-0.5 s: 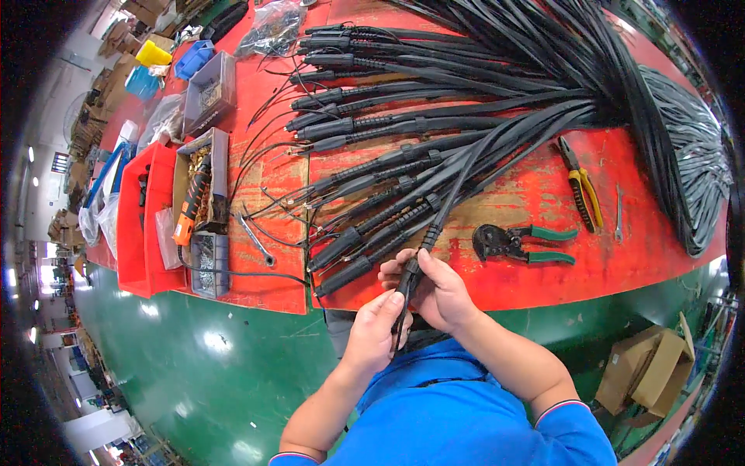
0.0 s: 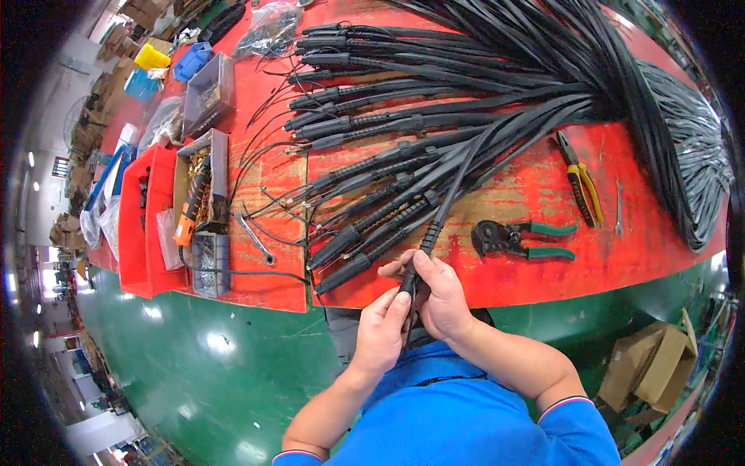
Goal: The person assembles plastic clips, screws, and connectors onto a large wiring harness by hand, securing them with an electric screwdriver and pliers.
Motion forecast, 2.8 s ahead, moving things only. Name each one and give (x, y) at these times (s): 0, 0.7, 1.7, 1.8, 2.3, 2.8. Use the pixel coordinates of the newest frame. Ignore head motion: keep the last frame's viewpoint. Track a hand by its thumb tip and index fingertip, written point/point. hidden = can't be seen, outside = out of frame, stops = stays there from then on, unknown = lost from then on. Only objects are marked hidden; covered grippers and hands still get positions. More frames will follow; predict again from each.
black cable with ribbed connector: (412, 275) (407, 275) (409, 273) (409, 273) (419, 281) (428, 286)
left hand: (406, 291)/(421, 294) (389, 285)/(407, 303) (393, 289)/(406, 306) (396, 288)/(408, 307) (411, 294)/(424, 305) (410, 297)/(428, 310)
right hand: (425, 252)/(403, 261) (425, 254)/(401, 254) (425, 248)/(403, 259) (423, 246)/(401, 259) (410, 251)/(406, 269) (427, 255)/(431, 279)

